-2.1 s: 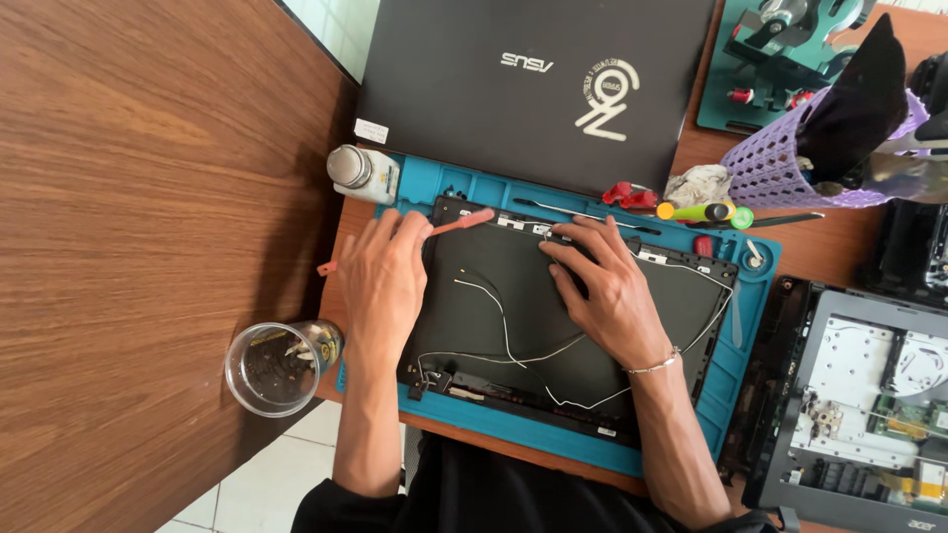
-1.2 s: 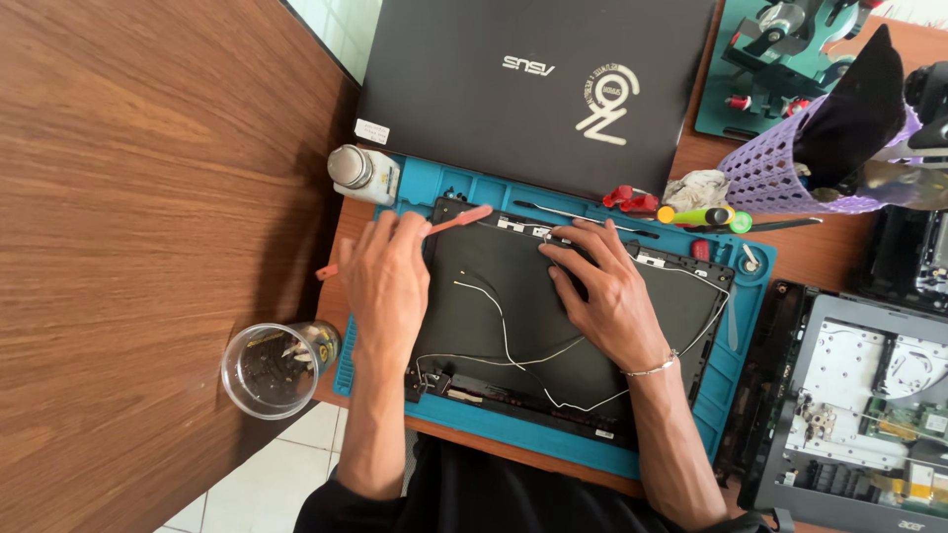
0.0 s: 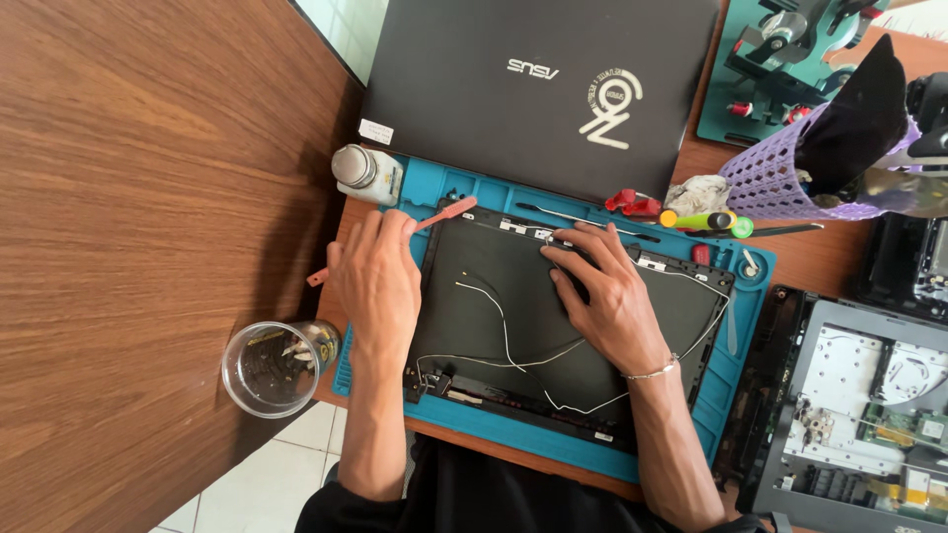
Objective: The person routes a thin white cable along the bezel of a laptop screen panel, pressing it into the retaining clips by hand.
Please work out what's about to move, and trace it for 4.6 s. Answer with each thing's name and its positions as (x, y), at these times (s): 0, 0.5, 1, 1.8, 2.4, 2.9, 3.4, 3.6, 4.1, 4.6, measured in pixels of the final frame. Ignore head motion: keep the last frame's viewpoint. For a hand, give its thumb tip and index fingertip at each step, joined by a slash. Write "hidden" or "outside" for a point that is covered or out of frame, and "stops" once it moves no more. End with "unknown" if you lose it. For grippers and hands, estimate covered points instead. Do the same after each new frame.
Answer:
pink toothbrush: (421, 225) (434, 231) (438, 228) (425, 236) (418, 243) (417, 235) (415, 234) (428, 240) (437, 239) (414, 245)
left hand: (408, 220)/(408, 231) (423, 225)/(422, 231) (425, 228)/(425, 233) (409, 240)/(412, 241) (406, 242)/(403, 254) (404, 236)/(404, 245) (403, 235)/(403, 244) (416, 240)/(415, 248) (426, 236)/(427, 243) (402, 249)/(401, 255)

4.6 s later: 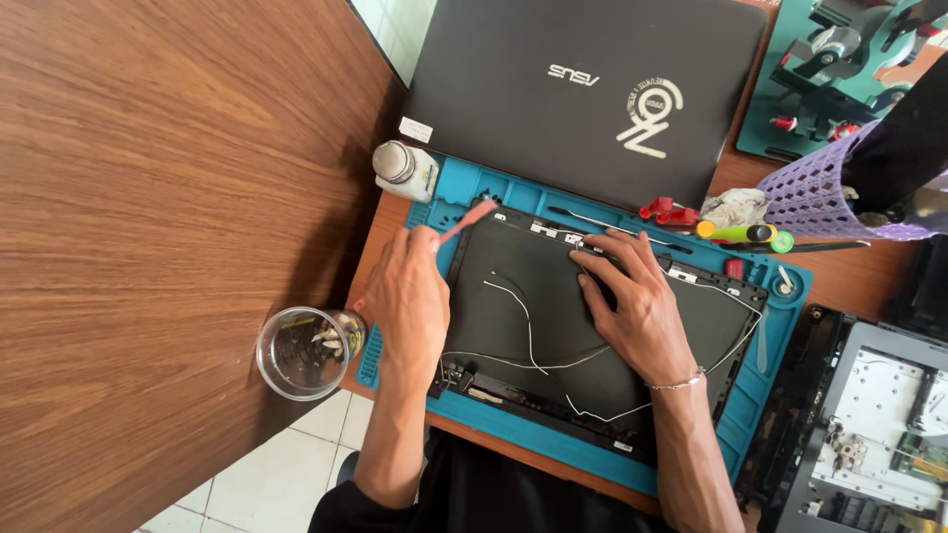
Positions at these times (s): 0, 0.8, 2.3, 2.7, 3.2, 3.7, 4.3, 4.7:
left hand: (433, 240)/(431, 246) (431, 250)/(431, 249) (430, 262)/(430, 261) (425, 252)/(423, 253) (436, 258)/(433, 257) (441, 256)/(441, 254) stops

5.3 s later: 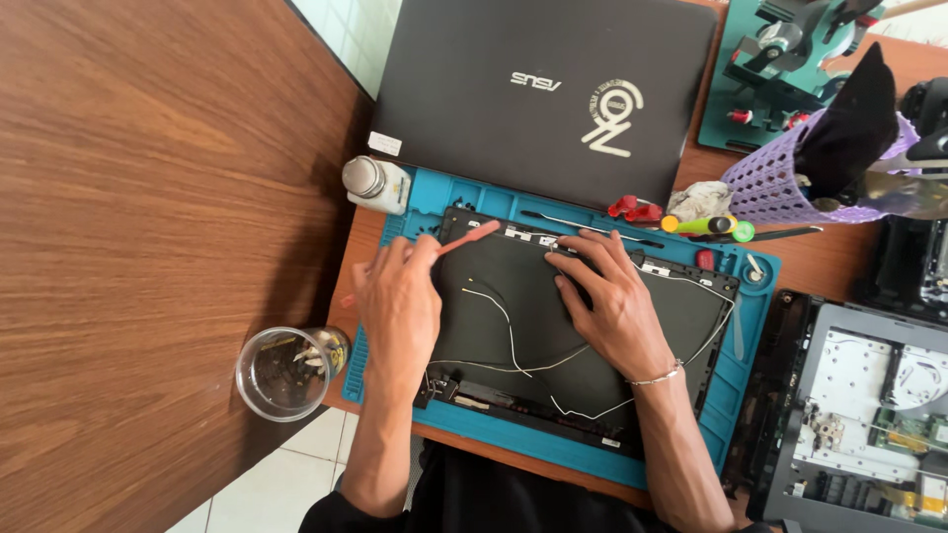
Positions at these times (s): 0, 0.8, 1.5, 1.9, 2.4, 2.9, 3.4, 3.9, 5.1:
pink toothbrush: (444, 249) (450, 244) (451, 240) (448, 235) (443, 234) (441, 237) (447, 237) (451, 241) (472, 235)
left hand: (424, 265)/(432, 252) (429, 253)/(441, 243) (434, 246)/(442, 239) (427, 246)/(438, 233) (422, 242)/(433, 233) (422, 247)/(433, 235) (428, 248)/(438, 236) (431, 250)/(442, 237) (451, 241)/(462, 233)

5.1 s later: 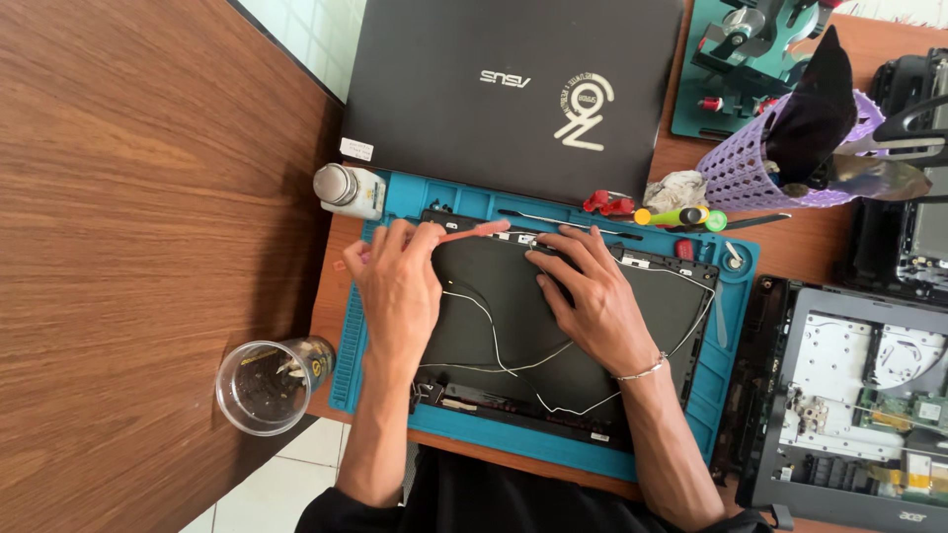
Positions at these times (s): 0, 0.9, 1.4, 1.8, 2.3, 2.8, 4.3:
pink toothbrush: (450, 237) (447, 240) (420, 244) (434, 244) (424, 241) (428, 242) (395, 254)
left hand: (429, 244)/(440, 236) (426, 247)/(440, 237) (400, 252)/(410, 241) (415, 254)/(426, 243) (401, 251)/(415, 239) (408, 251)/(419, 241) (387, 267)/(387, 265)

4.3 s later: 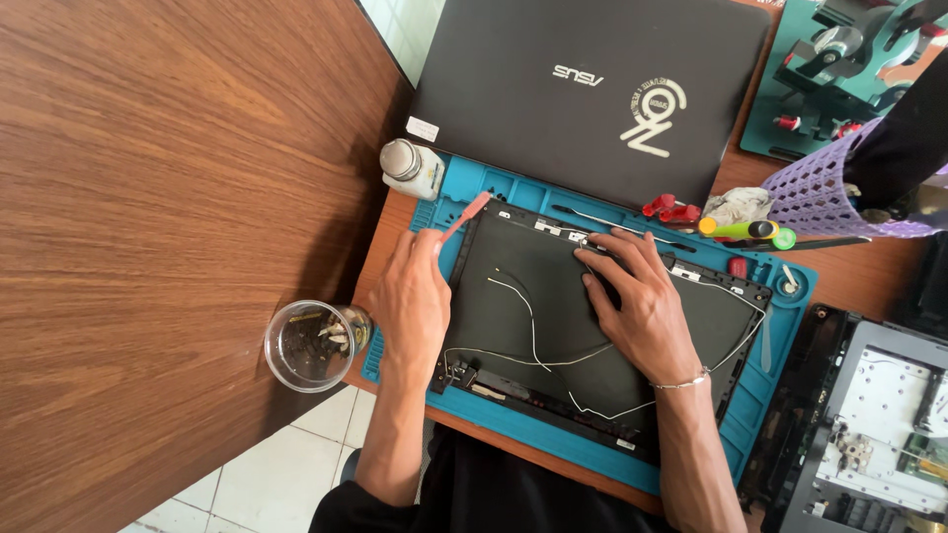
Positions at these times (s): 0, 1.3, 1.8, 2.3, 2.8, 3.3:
pink toothbrush: (446, 234) (453, 239) (444, 240) (438, 248) (442, 261) (450, 243)
left hand: (437, 246)/(436, 243) (442, 245)/(442, 247) (435, 244)/(434, 247) (429, 254)/(427, 257) (435, 269)/(434, 270) (442, 249)/(441, 250)

